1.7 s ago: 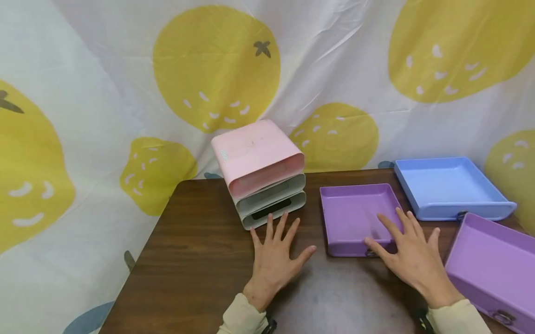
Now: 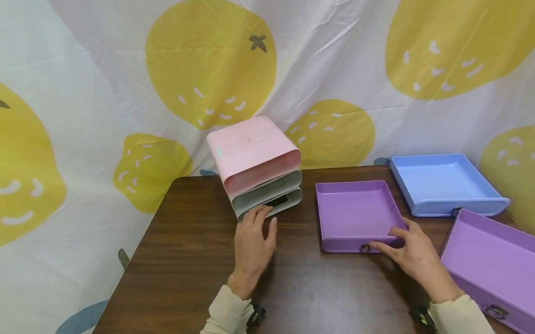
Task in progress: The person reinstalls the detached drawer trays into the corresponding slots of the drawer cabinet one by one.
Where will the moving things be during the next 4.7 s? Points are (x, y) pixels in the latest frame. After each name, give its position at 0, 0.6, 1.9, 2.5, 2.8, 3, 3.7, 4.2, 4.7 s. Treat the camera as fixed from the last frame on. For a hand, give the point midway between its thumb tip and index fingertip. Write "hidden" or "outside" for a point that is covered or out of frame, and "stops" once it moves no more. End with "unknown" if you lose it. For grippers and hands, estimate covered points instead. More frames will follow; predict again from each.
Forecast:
purple drawer tray: (357, 216) (352, 220) (328, 234) (320, 239) (316, 239) (312, 241) (303, 242) (300, 242) (297, 241)
left hand: (277, 210) (264, 202) (241, 192) stops
right hand: (376, 240) (373, 242) (357, 253) (352, 256) (349, 257) (345, 257) (335, 257) (332, 257) (329, 255)

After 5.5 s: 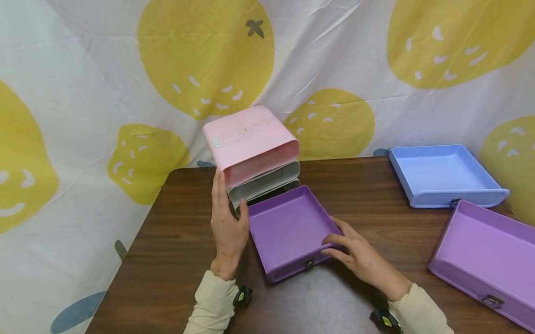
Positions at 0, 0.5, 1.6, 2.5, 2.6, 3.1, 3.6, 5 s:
purple drawer tray: (292, 233) (287, 232) (283, 226) (279, 222) (279, 221) (277, 219) (277, 218) (275, 215)
right hand: (322, 245) (319, 243) (314, 238) (310, 231) (309, 230) (309, 227) (307, 218) (307, 206)

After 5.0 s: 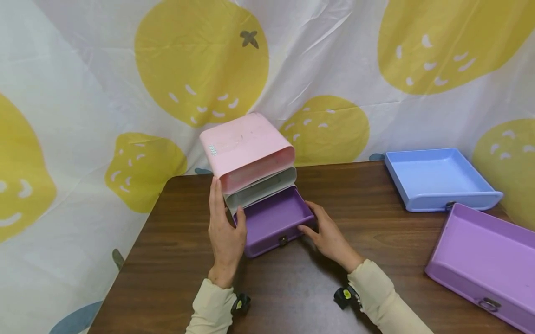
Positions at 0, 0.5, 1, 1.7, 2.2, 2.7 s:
right hand: (304, 211) (302, 209) (300, 206) (298, 201) (297, 197) (297, 194)

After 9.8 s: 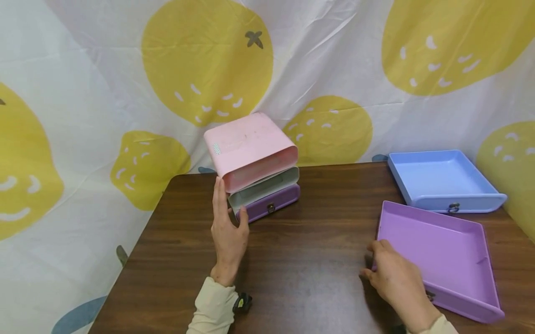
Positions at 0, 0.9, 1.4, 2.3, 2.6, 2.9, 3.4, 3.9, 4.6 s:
purple drawer tray: (435, 257) (390, 244) (374, 237) (362, 232) stops
left hand: (238, 193) (238, 193) (238, 193) (238, 193) (238, 193) (237, 193) (234, 186) (236, 164) (238, 159)
right hand: (362, 256) (331, 255) (319, 251) (312, 241) (335, 242) (361, 244) (375, 247) (375, 255) (379, 262)

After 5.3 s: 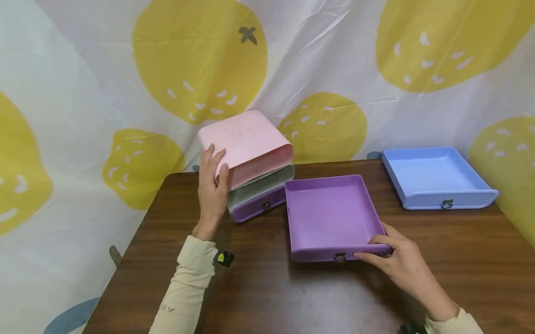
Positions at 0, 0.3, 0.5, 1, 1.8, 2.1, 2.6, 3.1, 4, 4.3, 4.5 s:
purple drawer tray: (334, 217) (317, 215) (309, 215) (290, 216) (276, 216) (275, 215) (272, 210) (270, 203) (268, 198) stops
right hand: (359, 250) (345, 246) (338, 244) (322, 242) (311, 239) (309, 235) (306, 223) (298, 196) (295, 190) (295, 187) (294, 185)

